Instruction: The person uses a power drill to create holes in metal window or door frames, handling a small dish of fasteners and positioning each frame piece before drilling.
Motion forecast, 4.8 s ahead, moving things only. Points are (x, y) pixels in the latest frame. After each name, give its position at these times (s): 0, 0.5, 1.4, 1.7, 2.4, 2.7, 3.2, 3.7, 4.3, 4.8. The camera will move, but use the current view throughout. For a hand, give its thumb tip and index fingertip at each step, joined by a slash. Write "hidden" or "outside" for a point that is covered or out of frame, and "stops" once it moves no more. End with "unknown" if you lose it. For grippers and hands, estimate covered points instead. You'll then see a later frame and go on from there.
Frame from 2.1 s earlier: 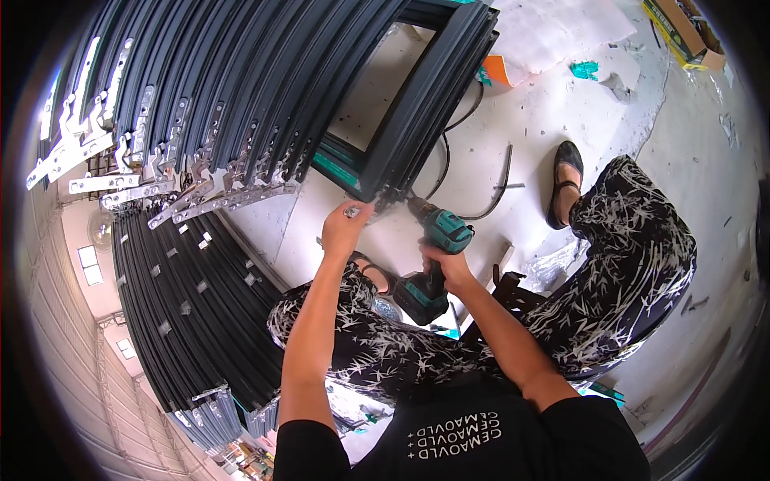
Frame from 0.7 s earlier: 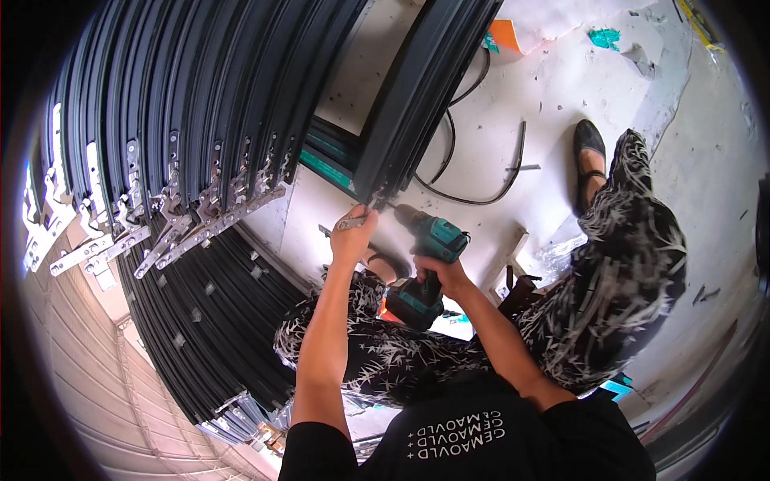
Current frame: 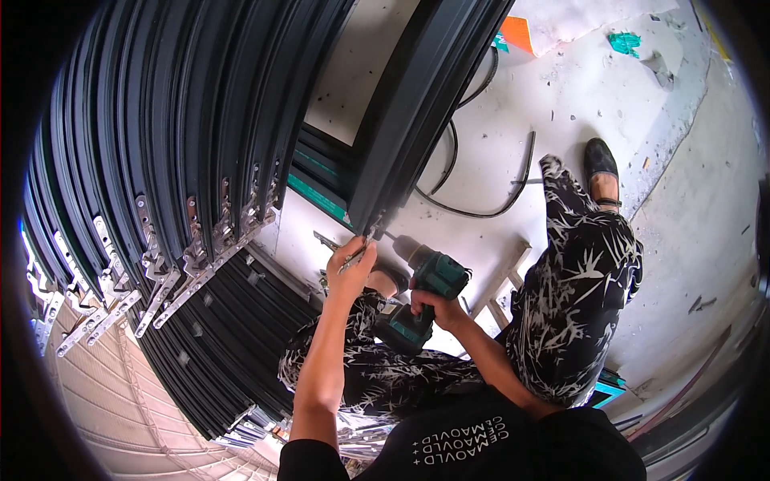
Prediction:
teal cordless drill: (431, 284) (429, 284) (426, 277) (435, 276) (442, 338) (436, 338) (441, 334) (436, 327) (439, 317) (455, 288)
left hand: (372, 246)/(369, 247) (371, 246)/(368, 245) (372, 242)/(369, 246) (352, 265)/(353, 262) (325, 285)/(335, 274) (335, 292)/(350, 285) (337, 277)/(351, 273) (341, 269)/(356, 268) (336, 257)/(354, 254) (339, 255)/(361, 255)
right hand: (413, 296)/(412, 287) (411, 293)/(412, 288) (408, 290)/(408, 281) (417, 289)/(416, 277) (423, 356)/(425, 341) (421, 359)/(422, 341) (423, 356)/(425, 337) (428, 345)/(424, 325) (421, 336)/(421, 321) (430, 308)/(432, 295)

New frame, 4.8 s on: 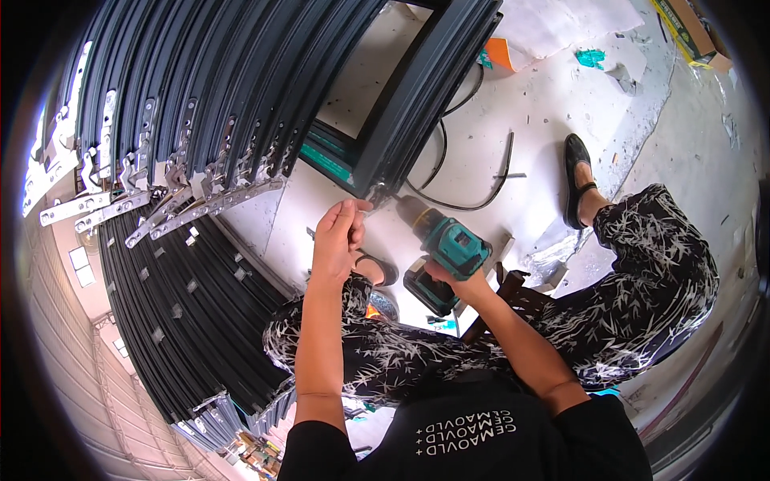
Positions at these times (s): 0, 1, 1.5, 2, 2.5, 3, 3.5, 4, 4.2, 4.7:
teal cordless drill: (450, 248) (458, 254) (453, 265) (457, 267) (456, 267) (448, 274) (440, 278) (451, 231) (447, 235) (457, 231)
left hand: (348, 201)/(366, 206) (356, 174)/(376, 181) (374, 200)/(388, 196) (333, 199)/(339, 190) (327, 198)/(338, 201) (339, 221)/(344, 217) (344, 224)/(351, 223) (331, 161)/(337, 163) (376, 140)/(364, 146) (393, 114)/(381, 137)
right hand: (427, 267)/(429, 255) (430, 275)/(434, 261) (428, 290)/(428, 270) (430, 289)/(429, 267) (428, 290)/(430, 272) (424, 298)/(423, 281) (420, 300)/(419, 282) (432, 249)/(433, 231) (429, 249)/(430, 234) (437, 245)/(438, 231)

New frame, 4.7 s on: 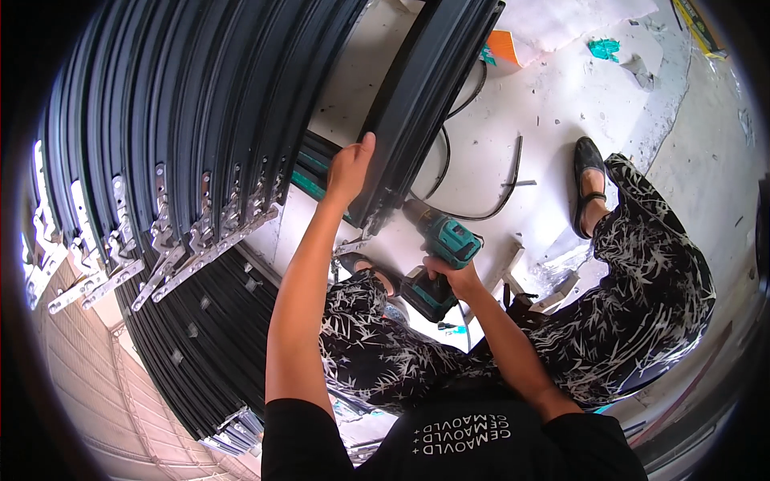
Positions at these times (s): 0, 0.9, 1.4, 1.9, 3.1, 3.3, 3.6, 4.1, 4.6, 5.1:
teal cordless drill: (445, 249) (471, 257) (465, 237) (432, 297) (425, 308) (417, 312) (416, 305) (449, 270) (483, 285) (619, 379)
woven wooden folding stool: (520, 303) (520, 303) (520, 303) (520, 303) (520, 303) (520, 303) (520, 303) (520, 303) (520, 303) (508, 290)
left hand: (374, 138)/(367, 159) (403, 120)/(408, 146) (341, 177)/(347, 167) (306, 264)/(316, 254) (303, 286)/(319, 269) (308, 284)/(323, 265) (329, 263)/(344, 250) (369, 256)/(375, 258) (374, 266)/(375, 263) (504, 305)/(492, 303)
right hand: (426, 263)/(427, 249) (445, 268)/(446, 260) (446, 254)/(450, 246) (422, 316)/(416, 303) (409, 328)/(401, 311) (403, 334)/(400, 319) (405, 322)/(401, 314) (428, 285)/(432, 277) (448, 292)/(455, 267) (539, 376)/(568, 320)

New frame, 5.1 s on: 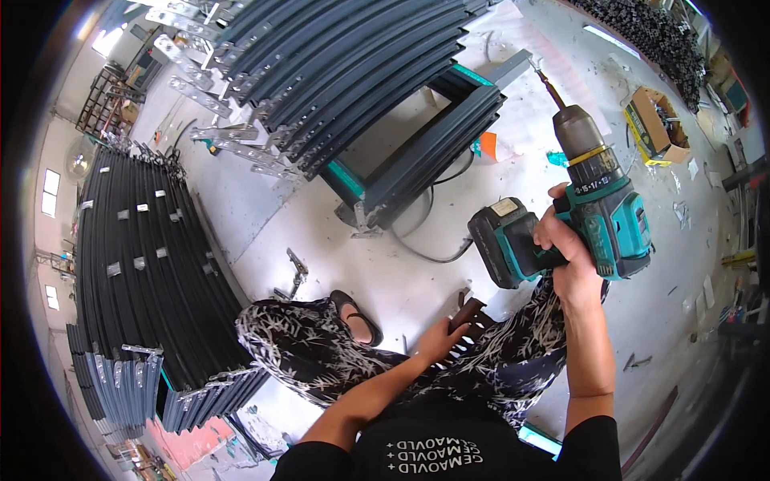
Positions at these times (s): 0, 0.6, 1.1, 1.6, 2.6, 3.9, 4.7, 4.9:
teal cordless drill: (592, 219) (627, 211) (620, 188) (611, 218) (440, 274) (415, 265) (408, 272) (403, 280)
woven wooden folding stool: (467, 329) (485, 303) (559, 171) (529, 216) stops
left hand: (469, 327)/(453, 332) (525, 257)/(503, 256) (543, 140)/(534, 151) (438, 281)/(424, 282) (357, 268)/(357, 266) (409, 165)/(404, 165) (398, 157)/(386, 170) (392, 157)/(380, 170)
right hand: (549, 222)/(555, 192) (605, 205)/(601, 206) (597, 191)/(595, 180) (586, 218)/(589, 212) (425, 283)/(430, 273) (401, 270)/(400, 265) (395, 273)/(394, 271) (389, 282)/(389, 278)

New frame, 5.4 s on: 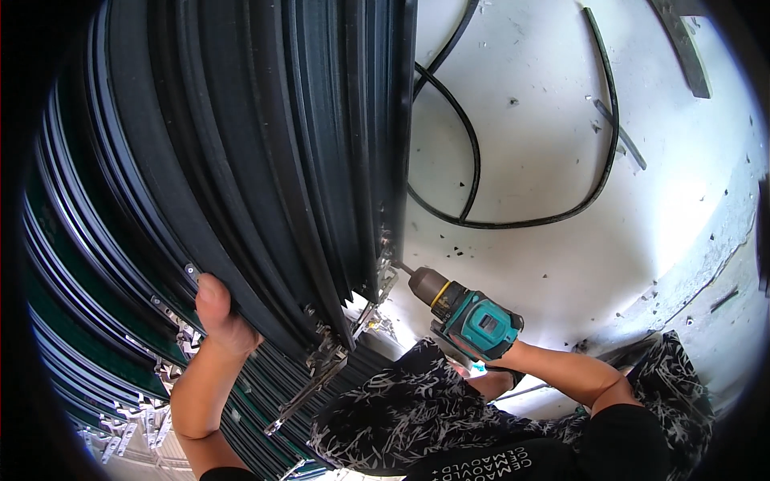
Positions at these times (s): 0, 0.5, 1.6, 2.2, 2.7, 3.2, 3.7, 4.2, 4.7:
teal cordless drill: (474, 321) (479, 322) (477, 283) (523, 338) (653, 280) (649, 258) (650, 263) (644, 245) (654, 236)
round metal dish of screws: hidden hidden hidden (431, 349) (431, 349) (434, 346) (422, 285) (409, 300) (415, 314)
left hand: (192, 277)/(252, 227) (191, 282)/(248, 230) (221, 220)/(274, 194) (393, 356)/(394, 353) (427, 336)/(428, 337) (431, 331)/(431, 332) (422, 308)/(423, 308) (399, 276)/(392, 261) (418, 287)/(405, 274)
right hand: (454, 344)/(453, 332) (456, 344)/(455, 332) (458, 306)/(457, 291) (515, 352)/(527, 332) (613, 288)/(627, 275) (607, 269)/(624, 251) (604, 268)/(622, 251) (604, 262)/(621, 243) (606, 252)/(629, 225)

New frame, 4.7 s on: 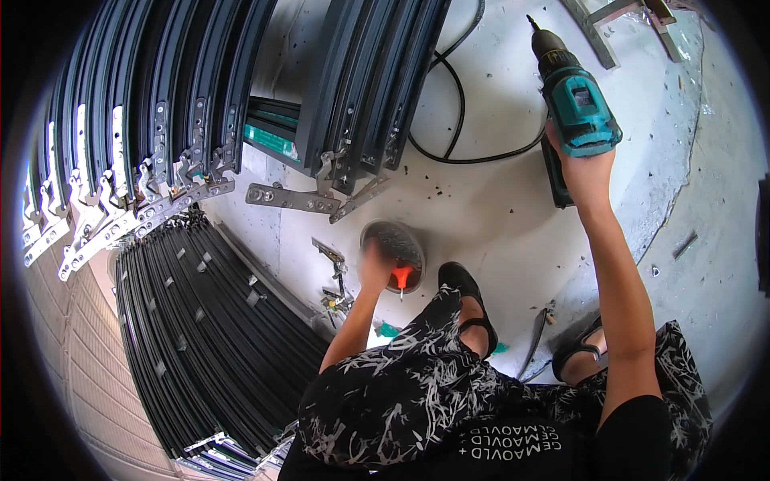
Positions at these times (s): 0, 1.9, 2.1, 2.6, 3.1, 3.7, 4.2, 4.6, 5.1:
teal cordless drill: (576, 111) (581, 187) (580, 185) (509, 270) (491, 286) (511, 226) (484, 168) (475, 163) (471, 186)
left hand: (392, 258)/(382, 243) (401, 237)/(406, 224) (407, 242)/(411, 225) (396, 238)/(404, 233) (392, 241)/(399, 235) (345, 238)/(361, 244) (271, 73)/(271, 80) (328, 27)/(331, 55) (311, 42)/(326, 58)
right hand: (550, 125)/(560, 111) (558, 189)/(577, 153) (561, 194)/(571, 165) (501, 298)/(500, 267) (487, 315)/(486, 283) (487, 253)/(485, 233) (463, 184)/(459, 173) (455, 180)/(452, 172) (453, 202)/(454, 199)

